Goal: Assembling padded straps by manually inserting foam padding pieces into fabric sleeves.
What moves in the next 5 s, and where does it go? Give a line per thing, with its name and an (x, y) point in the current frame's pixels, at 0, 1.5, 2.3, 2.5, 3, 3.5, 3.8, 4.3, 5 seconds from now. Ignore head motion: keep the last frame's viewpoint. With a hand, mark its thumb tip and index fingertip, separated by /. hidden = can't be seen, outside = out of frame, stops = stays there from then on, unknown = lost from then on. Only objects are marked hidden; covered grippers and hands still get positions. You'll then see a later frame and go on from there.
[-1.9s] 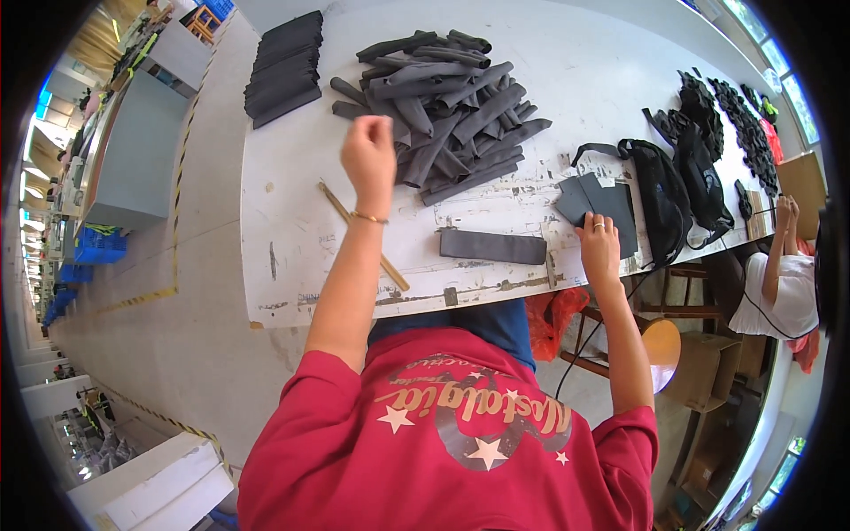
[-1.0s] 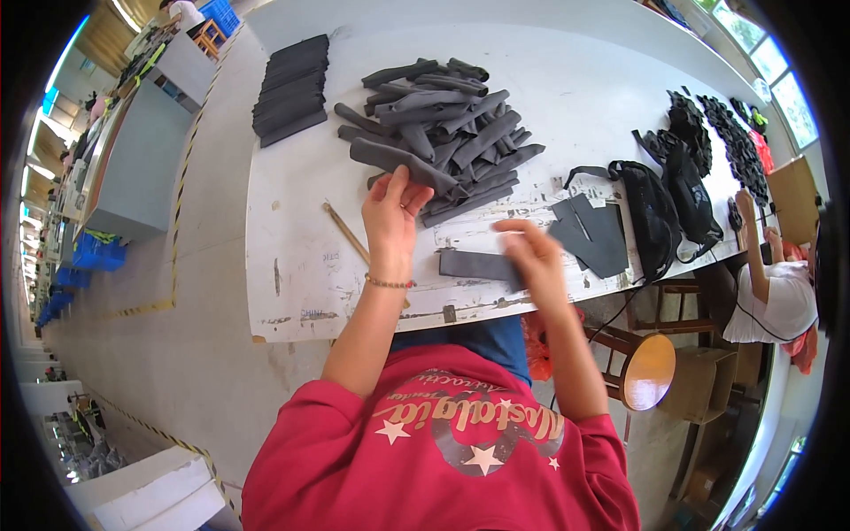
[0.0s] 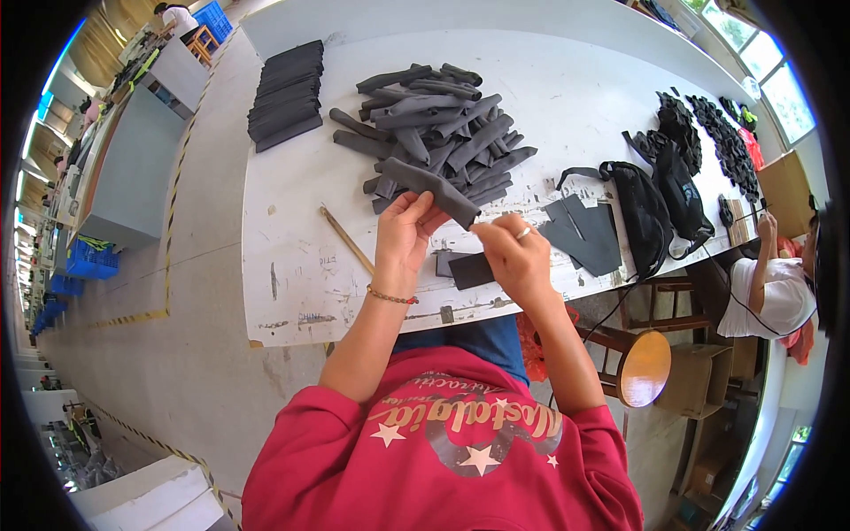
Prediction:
gray fabric sleeve: (428, 189) (410, 194) (420, 195) (425, 197) (396, 183) (392, 188) (393, 194) (401, 198) (404, 198)
dark foam padding strip: (481, 269) (500, 232) (500, 222) (508, 221) (486, 224) (471, 244) (471, 226) hidden hidden
left hand: (425, 192)/(429, 192) (426, 196)/(424, 180) (431, 194)/(441, 181) (439, 199)/(443, 184) (451, 202)/(439, 167) (462, 200)/(485, 197) (453, 194)/(472, 185) (432, 187)/(455, 174) (428, 184)/(456, 171)
right hand: (482, 233)/(483, 228) (494, 248)/(504, 216) (497, 234)/(493, 216) (501, 231)/(496, 216) (473, 238)/(483, 203) (464, 254)/(470, 232) (476, 245)/(479, 230) (479, 236)/(486, 236) (460, 229)/(468, 223)

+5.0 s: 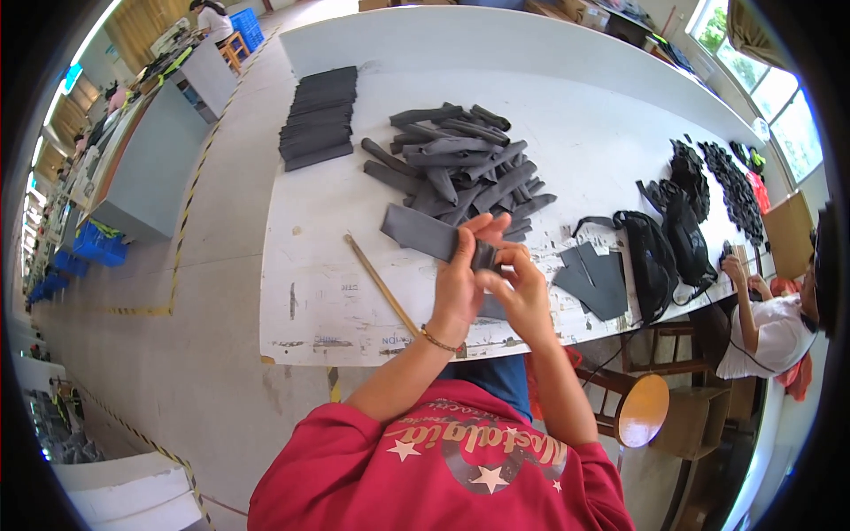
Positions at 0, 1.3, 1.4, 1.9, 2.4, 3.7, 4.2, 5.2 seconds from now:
gray fabric sleeve: (440, 239) (504, 267) (513, 298) (505, 331) (495, 335) stops
gray fabric sleeve: hidden (425, 209) (425, 209) (425, 209) (419, 212) (444, 238) (452, 243) (441, 229)
dark foam padding strip: hidden hidden hidden (577, 285) (572, 286) (525, 280) (533, 276) (510, 274)
left hand: (460, 227)/(486, 217) (442, 244)/(453, 239) (459, 283)/(462, 281) (452, 282)/(444, 274) (420, 187)/(408, 190) (451, 228)/(454, 220) (459, 232)/(465, 220) (493, 252)/(492, 213)
right hand: (485, 272)/(492, 266) (543, 273)/(545, 284) (546, 302)/(550, 309) (549, 327)/(563, 325) (576, 303)/(579, 286) (526, 299)/(531, 271) (537, 288)/(533, 271) (500, 288)/(516, 252)

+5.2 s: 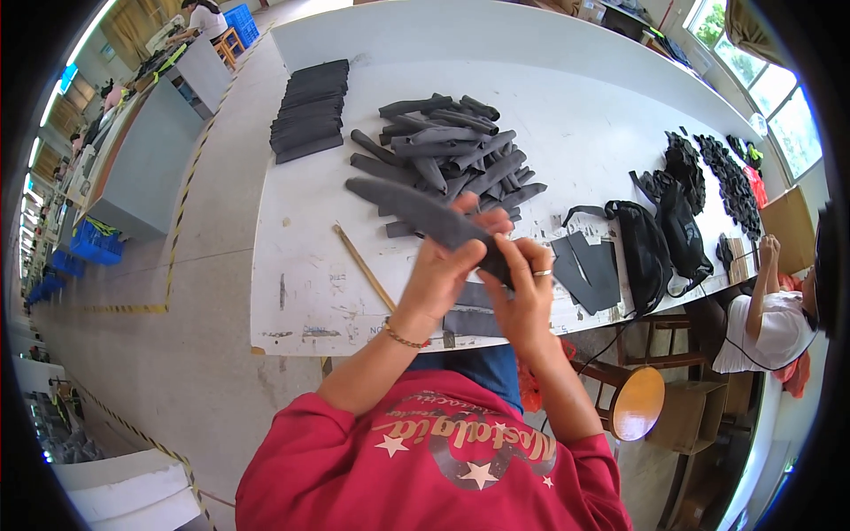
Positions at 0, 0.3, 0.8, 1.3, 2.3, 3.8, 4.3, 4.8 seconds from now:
gray fabric sleeve: (422, 215) (419, 218) (406, 216) (418, 218) (416, 228) (489, 324) stops
dark foam padding strip: (495, 262) (484, 278) (475, 264) hidden hidden hidden hidden hidden
gray fabric sleeve: hidden hidden hidden hidden hidden (439, 207) (444, 197) (456, 213)
left hand: (476, 238)/(477, 200) (474, 233)/(492, 237) (451, 224)/(473, 224) (433, 202)/(455, 196) (448, 222)/(475, 217) (459, 320)/(449, 306) (434, 209)/(421, 207) (454, 214)/(447, 219)
right hand: (486, 276)/(501, 239) (471, 282)/(481, 262) (485, 286)/(491, 270) (502, 271)/(510, 267) (475, 266)/(483, 265) (527, 328)/(540, 324) (565, 289)/(573, 275) (569, 292)/(569, 287)

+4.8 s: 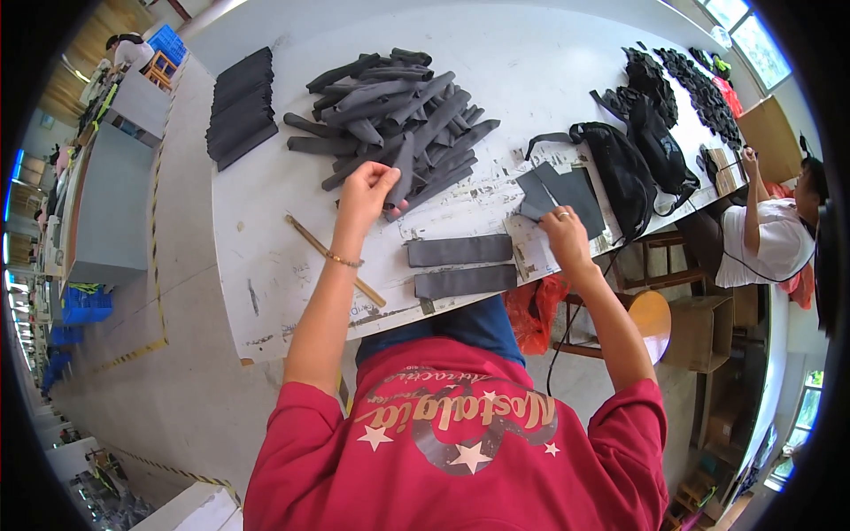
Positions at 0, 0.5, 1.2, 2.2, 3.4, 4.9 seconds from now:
gray fabric sleeve: (401, 171) (384, 165) (401, 172) (348, 188) (363, 196) (402, 209)
dark foam padding strip: (541, 216) (483, 229) (486, 207) (431, 227) hidden hidden
left hand: (400, 173)/(394, 180) (389, 174)/(393, 161) (403, 182)/(404, 168) (406, 182)/(421, 193) (379, 179)/(408, 170) (366, 202)/(372, 193)
right hand: (547, 228)/(546, 222) (482, 248)/(499, 232) (473, 214)/(475, 195) (424, 233)/(427, 210) (453, 230)/(451, 222) (469, 206)/(472, 207)

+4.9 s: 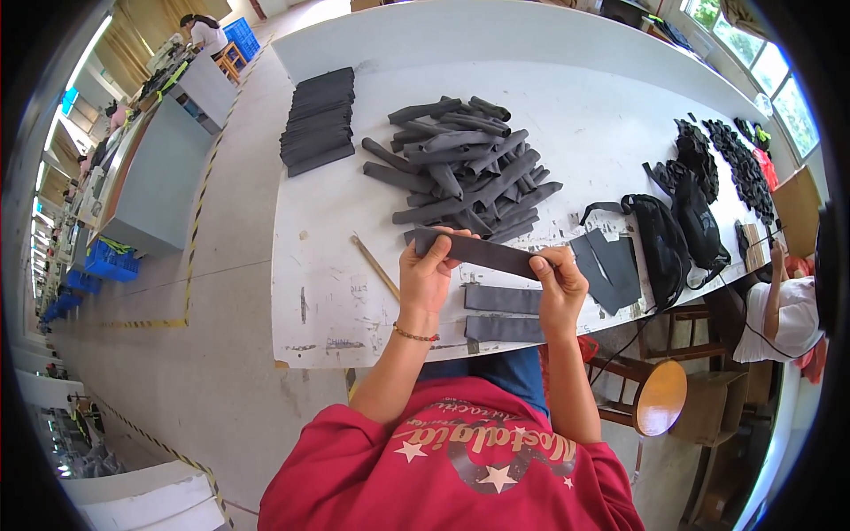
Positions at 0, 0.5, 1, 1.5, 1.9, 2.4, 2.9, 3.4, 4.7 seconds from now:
gray fabric sleeve: (478, 252) (472, 249) (462, 247) (469, 256) (511, 326) stops
gray fabric sleeve: hidden hidden hidden hidden hidden (439, 231) (477, 231) (499, 212) (463, 227)
dark foam padding strip: hidden hidden hidden hidden (588, 276) (584, 274) (586, 285) (526, 301) (551, 272)
left hand: (445, 239)/(451, 232) (457, 229)/(473, 216) (467, 233)/(483, 224) (470, 234)/(489, 227) (474, 314)/(471, 309) (452, 217)/(446, 231) (471, 222)/(472, 229) (499, 230)/(507, 220) (465, 224)/(475, 220)
right hand: (533, 260)/(536, 261) (524, 261)/(522, 263) (515, 261)/(516, 265) (524, 257)/(518, 266) (554, 318)/(557, 322) (588, 283)/(598, 277) (592, 285)/(596, 283) (546, 264)/(542, 244) (542, 286)/(555, 258)

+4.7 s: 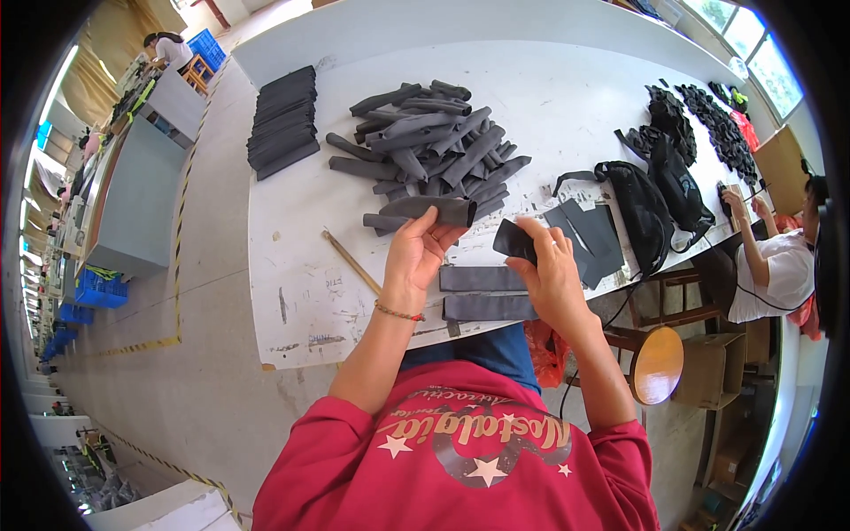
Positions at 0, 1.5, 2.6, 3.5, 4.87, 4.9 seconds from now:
gray fabric sleeve: (429, 210) (431, 212) (383, 207) (374, 206) (392, 228) (392, 227)
dark foam padding strip: (521, 244) (512, 229) (480, 250) (454, 251) hidden hidden
left hand: (431, 206)/(441, 201) (434, 204)/(451, 198) (443, 210)/(454, 186) (421, 213)/(442, 208) (390, 207)/(413, 195) (391, 208)/(415, 196)
right hand: (514, 260)/(524, 230) (500, 241)/(497, 217) (461, 259)/(467, 231) (472, 272)/(470, 257) (468, 260)/(470, 257) (469, 260)/(471, 257)

